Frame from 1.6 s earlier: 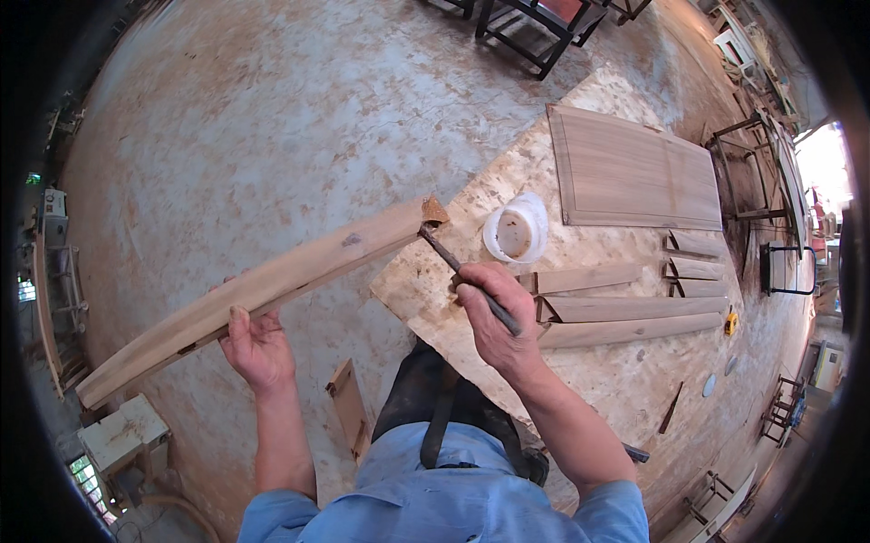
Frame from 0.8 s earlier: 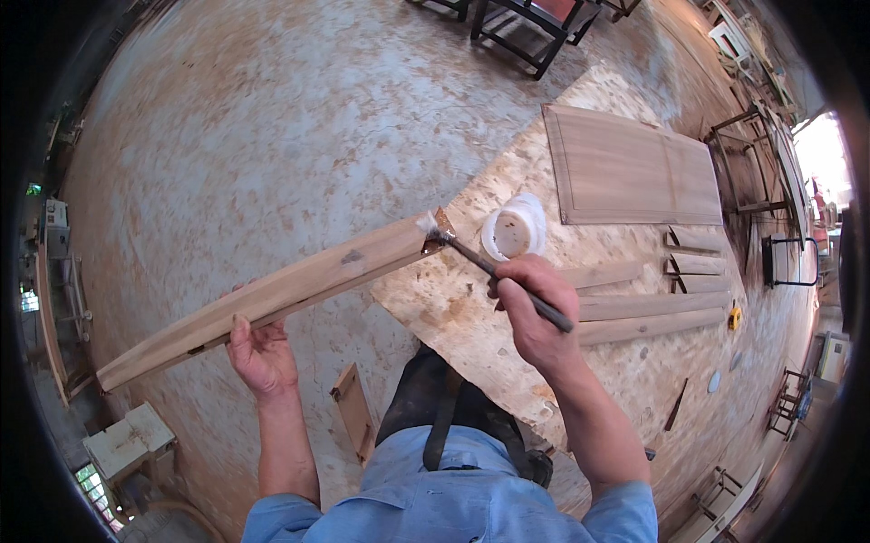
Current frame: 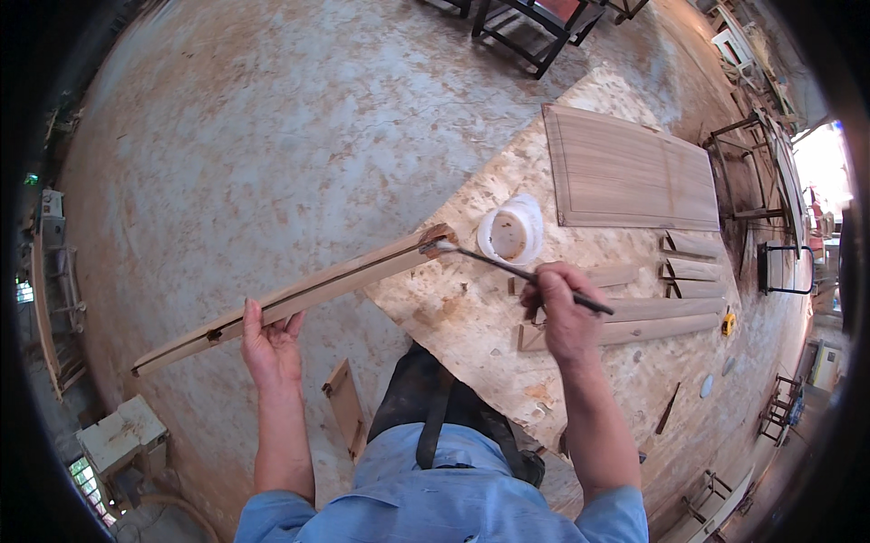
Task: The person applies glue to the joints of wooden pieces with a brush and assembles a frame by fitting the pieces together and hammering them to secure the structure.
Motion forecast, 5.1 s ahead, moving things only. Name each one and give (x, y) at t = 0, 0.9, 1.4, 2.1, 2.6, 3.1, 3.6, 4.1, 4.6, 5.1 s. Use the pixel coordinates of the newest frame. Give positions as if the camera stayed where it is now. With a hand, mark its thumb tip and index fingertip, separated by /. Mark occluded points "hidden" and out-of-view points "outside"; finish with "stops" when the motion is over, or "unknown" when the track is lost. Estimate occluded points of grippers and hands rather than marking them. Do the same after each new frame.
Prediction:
long grooved wooden rail: (288, 300) (285, 307) (279, 309) (259, 303) (196, 360) (280, 471) (312, 522) (347, 476) (351, 443) (357, 434)
thin dark glue brush: (525, 276) (571, 257) (486, 296) (566, 269) (541, 250) (541, 250) (541, 250) (541, 250) hidden hidden
black claw hammer: (586, 442) (586, 442) (586, 442) (586, 442) (586, 442) (591, 437) (607, 438) (512, 513) (361, 458) (348, 439)
left hand: (246, 303)/(257, 298) (250, 305)/(256, 299) (248, 308)/(256, 300) (233, 308)/(237, 298) (232, 368)/(223, 352) (301, 493)/(295, 480) outside/(338, 532) (366, 507)/(358, 503) (360, 481)/(352, 475) (364, 474)/(354, 469)
right hand: (551, 271)/(539, 276) (600, 240)/(585, 250) (473, 302)/(477, 287) (569, 264)/(554, 263) (604, 309)/(599, 319) (604, 435)/(612, 416) (617, 426)/(625, 418) (552, 469)/(557, 467) (389, 452)/(392, 447) (371, 436)/(374, 431)

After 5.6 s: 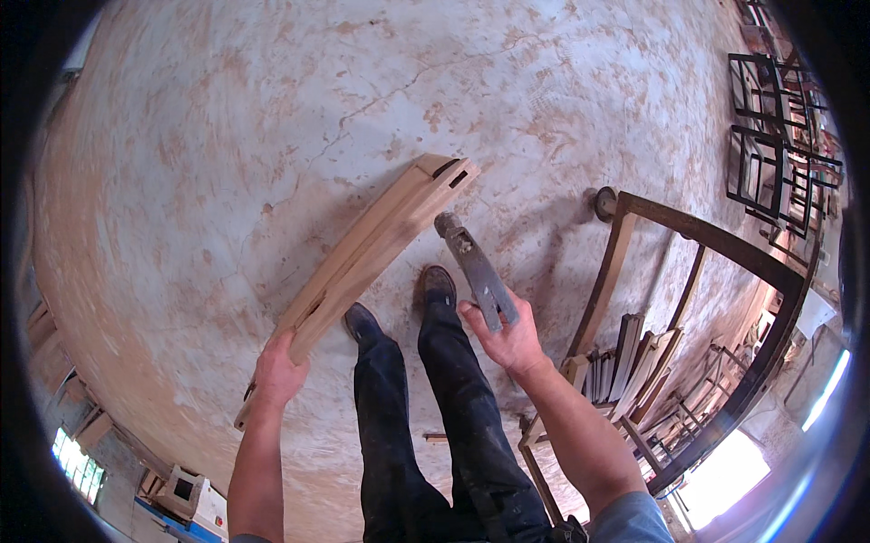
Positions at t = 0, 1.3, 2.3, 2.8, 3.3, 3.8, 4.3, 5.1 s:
long grooved wooden rail: (353, 282) (357, 283) (330, 321) (313, 337) (299, 333) (301, 324) (312, 306) (283, 363)
black claw hammer: (485, 288) (483, 270) (476, 306) (504, 292) (229, 367) (205, 396) (228, 418) (216, 444)
left hand: (303, 356)/(292, 333) (308, 354)/(299, 335) (310, 348)/(306, 334) (310, 352)/(311, 346) (311, 337)/(314, 332) (311, 330)/(310, 321) (301, 292)/(306, 291) (282, 357)/(284, 348)
right hand: (472, 310)/(477, 296) (487, 261)/(489, 270) (520, 215)/(520, 241) (524, 193)/(537, 216) (253, 332)/(258, 327) (220, 397)/(220, 383) (247, 398)/(240, 383) (259, 416)/(255, 391)

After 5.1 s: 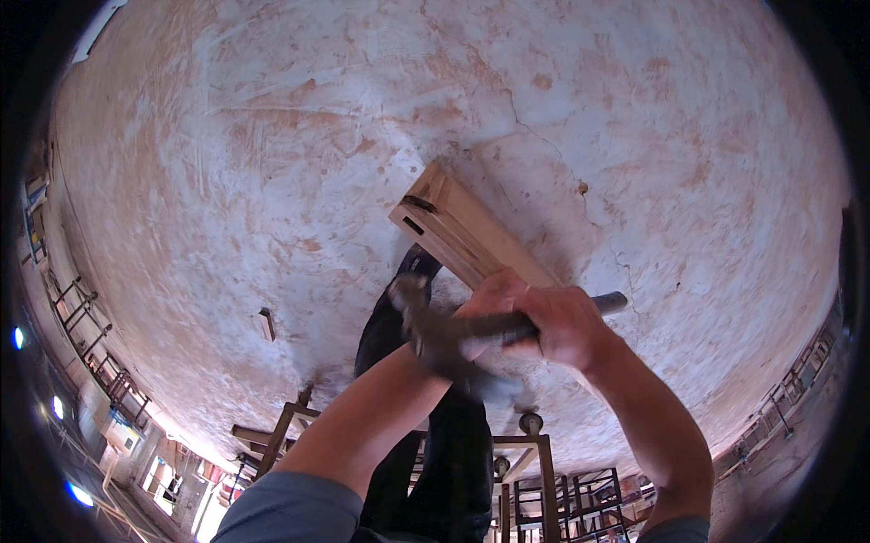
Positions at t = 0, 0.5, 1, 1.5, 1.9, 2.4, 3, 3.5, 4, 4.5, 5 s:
long grooved wooden rail: (492, 282) (478, 275) (481, 277) (524, 332) (529, 333) (528, 328) (560, 341) (567, 344) stops
black claw hammer: (506, 326) (502, 307) (520, 296) (531, 427) (507, 390) (551, 442) (564, 419) (566, 412) (575, 435) (576, 428) (569, 445)
framed wooden panel: (498, 244) (498, 244) (498, 244) (545, 296) (548, 299) (542, 300) (565, 316) stops
left hand: (533, 317)/(529, 305) (530, 320)/(528, 304) (522, 318)/(524, 302) (500, 314)/(512, 301) (498, 307)/(509, 297) (489, 299)/(508, 285) (546, 348)/(569, 321) (565, 354)/(575, 337) stops
right hand: (500, 337)/(520, 311) (484, 330)/(495, 297) (476, 314)/(502, 296) (528, 441)/(524, 429) (502, 411)/(500, 407) (548, 434)/(532, 431) (560, 428)/(550, 422) (563, 425)/(550, 421) (600, 423)/(586, 421) (606, 409)/(590, 411) (566, 455)/(564, 441)

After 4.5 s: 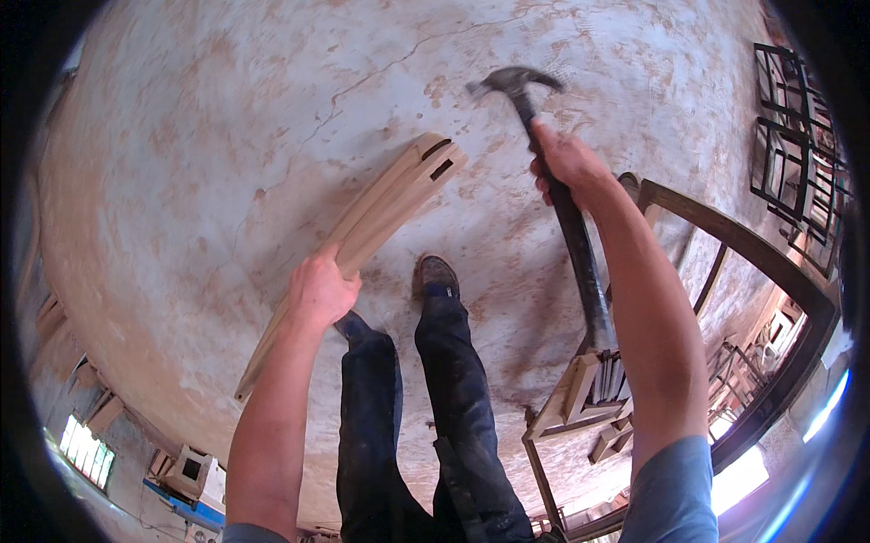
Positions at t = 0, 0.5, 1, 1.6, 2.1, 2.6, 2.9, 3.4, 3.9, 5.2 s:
long grooved wooden rail: (343, 263) (344, 266) (341, 273) (329, 296) (334, 311) (328, 307) (329, 304) (329, 309) (324, 316) (334, 307)
black claw hammer: (560, 197) (501, 291) (456, 279) (449, 335) (390, 340) (395, 386) (378, 359) (392, 406) (376, 353) (497, 304)
framed wooden panel: (343, 231) (336, 238) (333, 242) (312, 263) (320, 273) (315, 272) (317, 269) (316, 273) (313, 284) (326, 271)
left hand: (353, 275)/(337, 248) (353, 276)/(338, 253) (361, 272)/(342, 245) (336, 301)/(316, 279) (309, 335)/(304, 324) stops
right hand: (530, 127)/(533, 161) (495, 322)/(506, 286) (451, 309)/(466, 295) (445, 360)/(453, 344) (396, 366)/(413, 351) (387, 398)/(405, 376) (379, 382)/(398, 363) (375, 405)/(390, 383) (381, 373)/(399, 357) (491, 283)/(486, 303)

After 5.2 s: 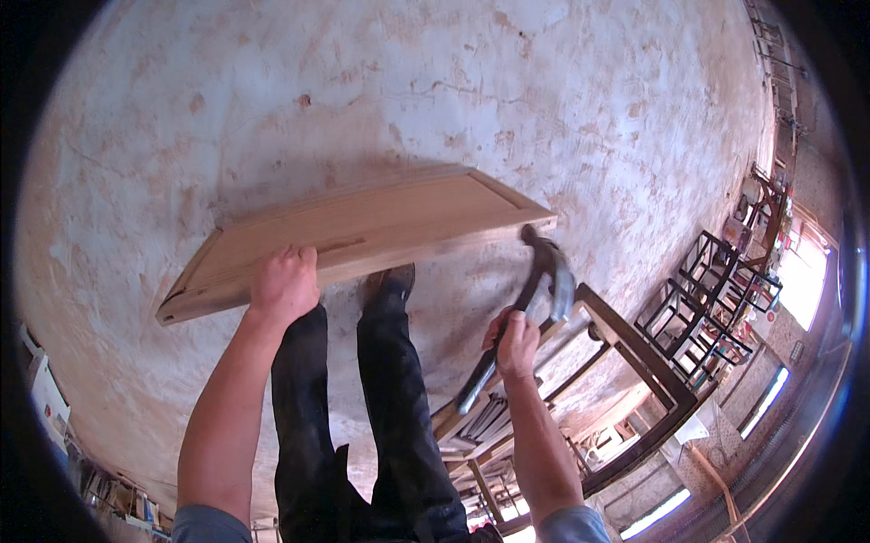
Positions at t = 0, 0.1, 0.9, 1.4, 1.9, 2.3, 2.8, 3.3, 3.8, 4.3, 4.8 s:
long grooved wooden rail: (351, 261) (352, 262) (317, 272) (272, 283) (274, 276) (269, 281) (276, 284) (329, 272) (341, 265) (358, 262) (363, 260)
black claw hammer: (511, 323) (532, 331) (397, 319) (245, 310) (242, 280) (243, 288) (233, 329) (400, 343) (417, 358) (419, 317) (499, 315)
framed wooden panel: (351, 220) (351, 220) (300, 238) (279, 236) (276, 228) (275, 229) (287, 237) (315, 229) (333, 226) (356, 223) (367, 222)
left hand: (303, 270)/(305, 261) (303, 275)/(304, 265) (333, 259)/(328, 255) (349, 256)/(341, 248) (350, 253)/(343, 246) (349, 253)/(342, 247) (348, 255)/(342, 250) (323, 266)/(321, 260) (312, 264)/(315, 242) (308, 272)/(312, 253) (303, 273)/(306, 246)
right hand: (516, 307)/(500, 319) (518, 311)/(505, 318) (391, 350)/(403, 313) (231, 347)/(252, 306) (226, 335)/(248, 295) (222, 334)/(246, 294) (221, 351)/(241, 307) (384, 361)/(409, 341) (408, 363)/(416, 348) (414, 341)/(420, 334) (504, 302)/(487, 313)

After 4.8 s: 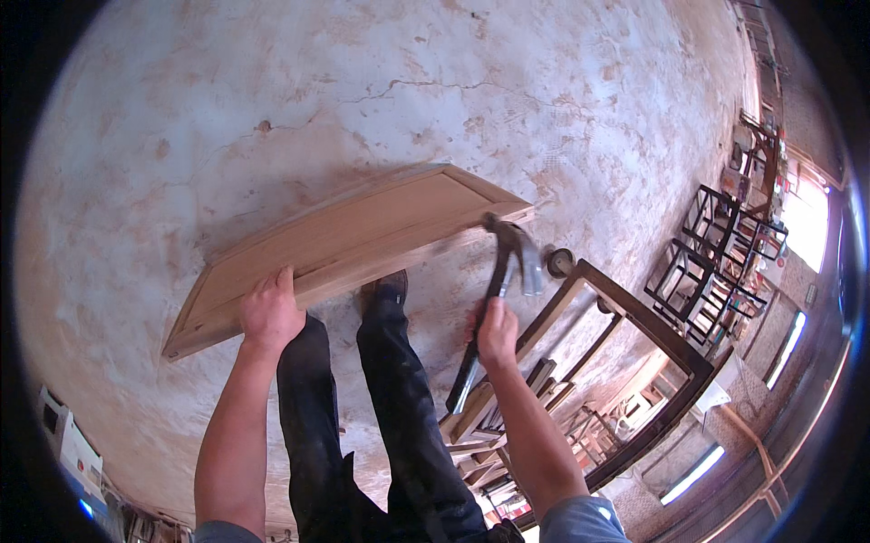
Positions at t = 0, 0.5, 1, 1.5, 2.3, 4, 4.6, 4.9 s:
long grooved wooden rail: (343, 276) (326, 285) (307, 294) (263, 313) (306, 298) (365, 338) (342, 349) (337, 343)
black claw hammer: (489, 310) (496, 302) (399, 333) (234, 333) (301, 365) (511, 251) (505, 239) (509, 240)
framed wooden panel: (340, 238) (314, 250) (291, 263) (261, 272) (287, 261) (351, 277) (327, 281) (321, 269)
left hand: (287, 299)/(285, 272) (298, 295)/(294, 268) (267, 309)/(264, 299) (295, 292)/(286, 290) (292, 302)/(284, 296) (317, 351)/(314, 324) (208, 314)/(210, 326) (186, 312)/(203, 314)
right hand: (493, 295)/(477, 309) (494, 296)/(481, 311) (397, 352)/(407, 335) (226, 374)/(235, 337) (300, 381)/(313, 344) (492, 212)/(493, 224) (485, 211)/(481, 224) (494, 200)/(485, 211)

